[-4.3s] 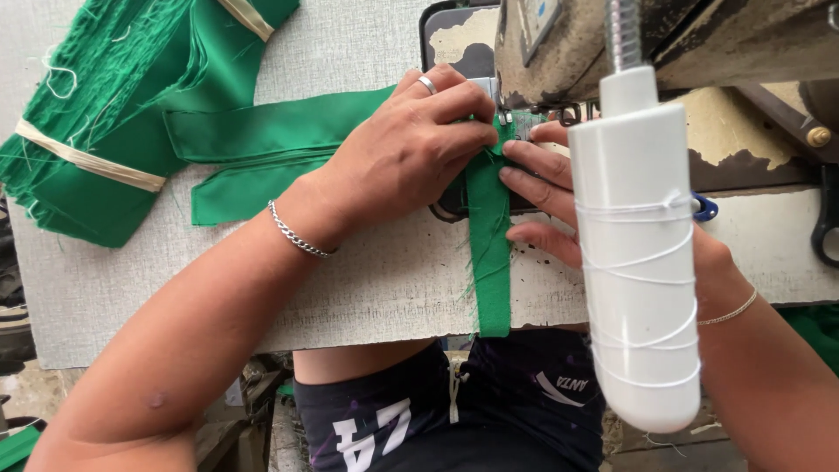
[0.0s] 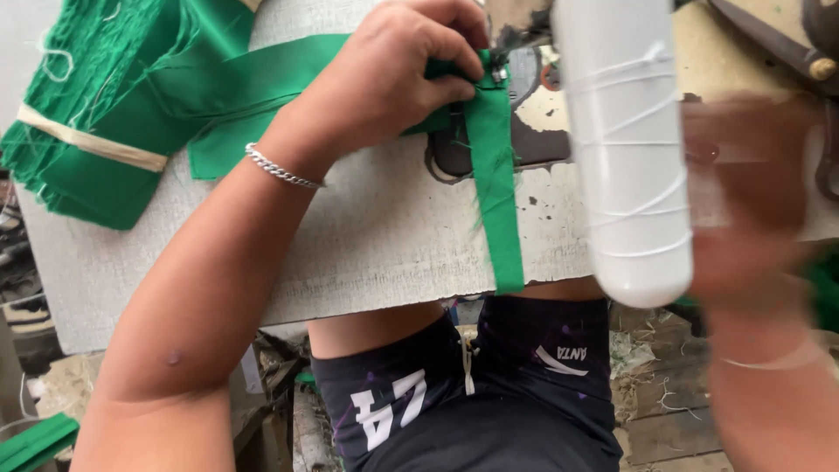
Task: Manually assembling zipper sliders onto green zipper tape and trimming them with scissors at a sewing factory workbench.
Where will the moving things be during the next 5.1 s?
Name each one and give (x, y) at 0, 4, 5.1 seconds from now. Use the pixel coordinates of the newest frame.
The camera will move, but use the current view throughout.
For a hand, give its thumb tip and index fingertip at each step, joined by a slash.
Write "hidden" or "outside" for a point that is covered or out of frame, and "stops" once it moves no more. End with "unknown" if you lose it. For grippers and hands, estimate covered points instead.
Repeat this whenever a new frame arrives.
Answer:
green fabric zipper panel: (282, 102) (241, 201) (213, 283)
long narrow green fabric strip: (496, 197) (468, 246) (397, 291)
blue thread snips: hidden (662, 135) (613, 212)
left hand: (471, 100)/(476, 90) (416, 231)/(431, 213) (382, 292)/(389, 251)
right hand: (660, 166)/(694, 106) outside (634, 208)/(621, 198)

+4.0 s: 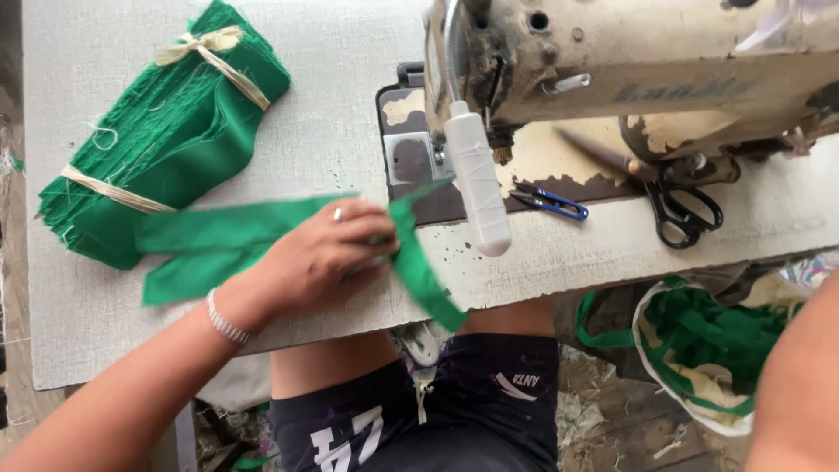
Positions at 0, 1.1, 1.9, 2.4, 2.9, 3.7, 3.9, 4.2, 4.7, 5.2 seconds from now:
green fabric zipper panel: (249, 243) (211, 314) (219, 332) (219, 341) (268, 244) (287, 211) (280, 206) (278, 211) (273, 211) (255, 330)
long narrow green fabric strip: (426, 282) (369, 320) (368, 321) (367, 324) (390, 319) (386, 304) (383, 299) (377, 308) (377, 307) (402, 314)
blue thread snips: (551, 202) (532, 256) (528, 233) (526, 220) stops
large black-handled scissors: (652, 184) (652, 184) (652, 184) (652, 184) (644, 198) (620, 363) (520, 355) (500, 321) (502, 327) (667, 214)
left hand: (386, 270)/(397, 256) (357, 321)/(364, 286) (358, 321)/(362, 301) (354, 304)/(356, 271) (406, 312)/(401, 257) (393, 322)/(408, 250) (390, 324)/(401, 252) (385, 328)/(390, 255) (386, 334)/(398, 246) (420, 343)/(374, 249)
right hand: (729, 194)/(753, 172) (547, 257)/(537, 249) (418, 295)/(392, 260) (415, 313)/(437, 292) (683, 220)/(661, 190) (639, 402)/(636, 359) (554, 406)/(561, 388) (526, 374)/(567, 357) (531, 381)/(569, 362) (661, 274)/(695, 259)

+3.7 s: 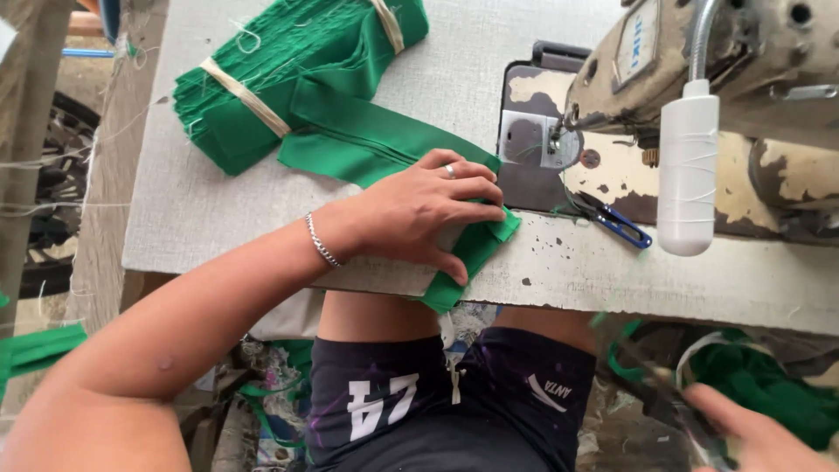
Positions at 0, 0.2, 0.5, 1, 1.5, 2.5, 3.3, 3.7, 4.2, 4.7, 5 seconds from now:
green fabric zipper panel: (387, 151) (381, 144) (373, 150) (372, 148) (330, 261) (350, 231) (588, 318) (544, 306) (544, 391) (512, 349) (532, 392)
long narrow green fabric strip: (459, 269) (458, 263) (449, 270) (451, 269) (474, 283) outside (823, 298) stops
large black-handled scissors: (669, 391) (581, 356) (575, 319) (575, 326) (754, 253) (759, 216) stops
left hand: (462, 288)/(496, 220) (460, 289)/(488, 220) (453, 292)/(477, 221) (454, 298)/(490, 213) (484, 316)/(463, 210) (473, 206)/(480, 179) (568, 312)/(556, 312) (523, 303)/(530, 300) (500, 307)/(525, 306) (510, 338)/(510, 306) (496, 327)/(506, 316)
right hand: (678, 434)/(681, 392) (602, 413)/(608, 399) (580, 375)/(626, 369) (581, 383)/(627, 374) (727, 314)/(768, 309) (764, 286)/(826, 294) (567, 345)/(572, 291) (541, 320)/(560, 304) (526, 305)/(523, 316) (512, 318)/(505, 333) (514, 326)/(516, 342)

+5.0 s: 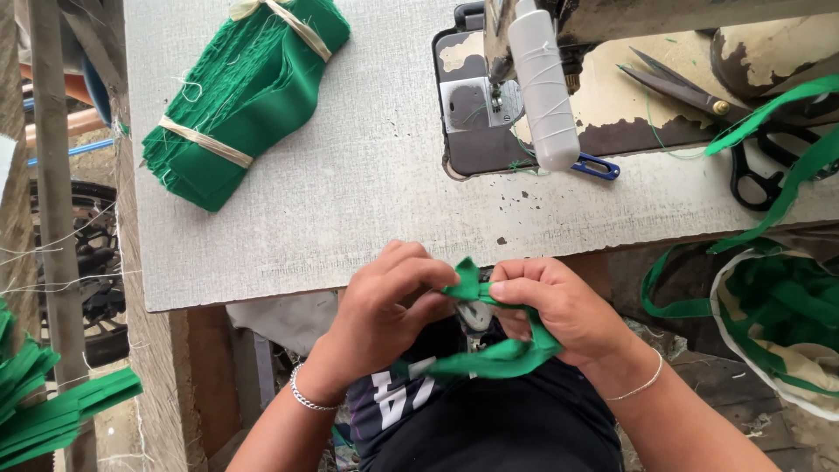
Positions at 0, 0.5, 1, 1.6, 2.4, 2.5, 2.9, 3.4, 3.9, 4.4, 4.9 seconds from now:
green fabric zipper panel: (511, 344) (472, 298) (470, 289) (493, 311) (541, 342) (547, 345) (563, 350) (528, 363) (524, 348) (491, 287) (508, 301)
left hand: (460, 289)/(462, 277) (460, 291)/(459, 266) (463, 296)/(466, 260) (457, 282)/(469, 276) (492, 298)/(493, 295) (500, 295)/(489, 296) (505, 295)/(508, 296) (495, 311)/(494, 304) (500, 297)/(498, 295) (500, 292)/(482, 261) (480, 299)/(492, 287)
right hand: (490, 287)/(496, 302) (481, 278)/(475, 294) (480, 283)/(469, 265) (479, 272)/(487, 293) (486, 280)/(494, 300) (487, 282)/(500, 303) (499, 290)/(507, 311) (496, 283)/(489, 314) (496, 277)/(492, 310) (509, 277)/(490, 283) (516, 296)/(517, 249)

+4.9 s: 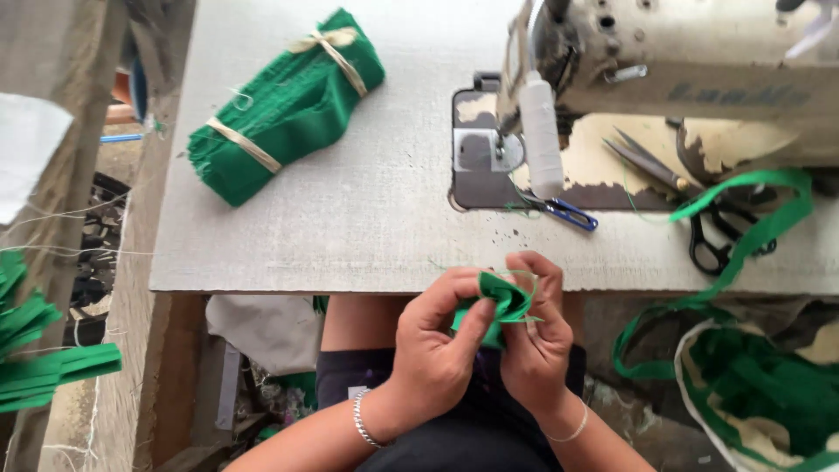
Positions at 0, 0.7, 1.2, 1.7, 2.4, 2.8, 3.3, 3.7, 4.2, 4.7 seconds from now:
green fabric zipper panel: (498, 304) (394, 252) (395, 293) (399, 314) (374, 326) (373, 317) (360, 356) (375, 336) (374, 315) (386, 300)
left hand: (476, 294)/(487, 286) (417, 239)/(423, 226) (427, 232)/(427, 235) (425, 241)/(426, 242) (413, 270)/(436, 289) (402, 290)/(424, 315) (408, 316)/(424, 333) (410, 303)/(416, 310) (418, 305)/(411, 295) (418, 298)/(418, 282)
right hand: (504, 305)/(510, 265) (433, 235)/(421, 216) (442, 244)/(425, 224) (439, 246)/(429, 238) (441, 270)/(427, 265) (434, 295)/(428, 300) (434, 313)/(430, 315) (429, 302)/(417, 298) (428, 310)/(426, 303) (433, 296)/(432, 287)

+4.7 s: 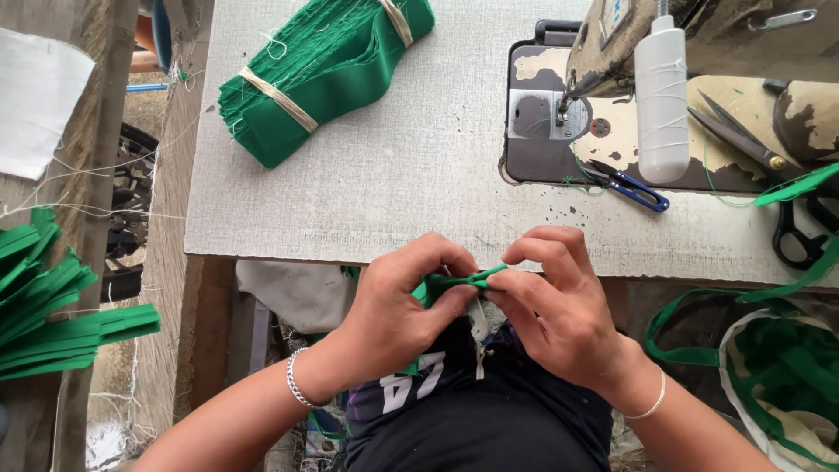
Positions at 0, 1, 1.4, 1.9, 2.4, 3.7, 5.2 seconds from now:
green fabric zipper panel: (439, 288) (443, 293) (441, 292) (429, 309) (427, 314) (368, 149) (507, 277)
left hand: (474, 288)/(477, 272) (472, 282)/(478, 282) (475, 278)/(479, 281) (471, 261)/(474, 262) (469, 265)/(476, 261) (506, 230)/(504, 229) (502, 227)/(504, 236)
right hand: (491, 287)/(490, 277) (494, 261)/(499, 285) (492, 276)/(493, 278) (491, 265)/(501, 268) (491, 257)/(493, 263) (511, 226)/(509, 230) (515, 248)/(531, 264)

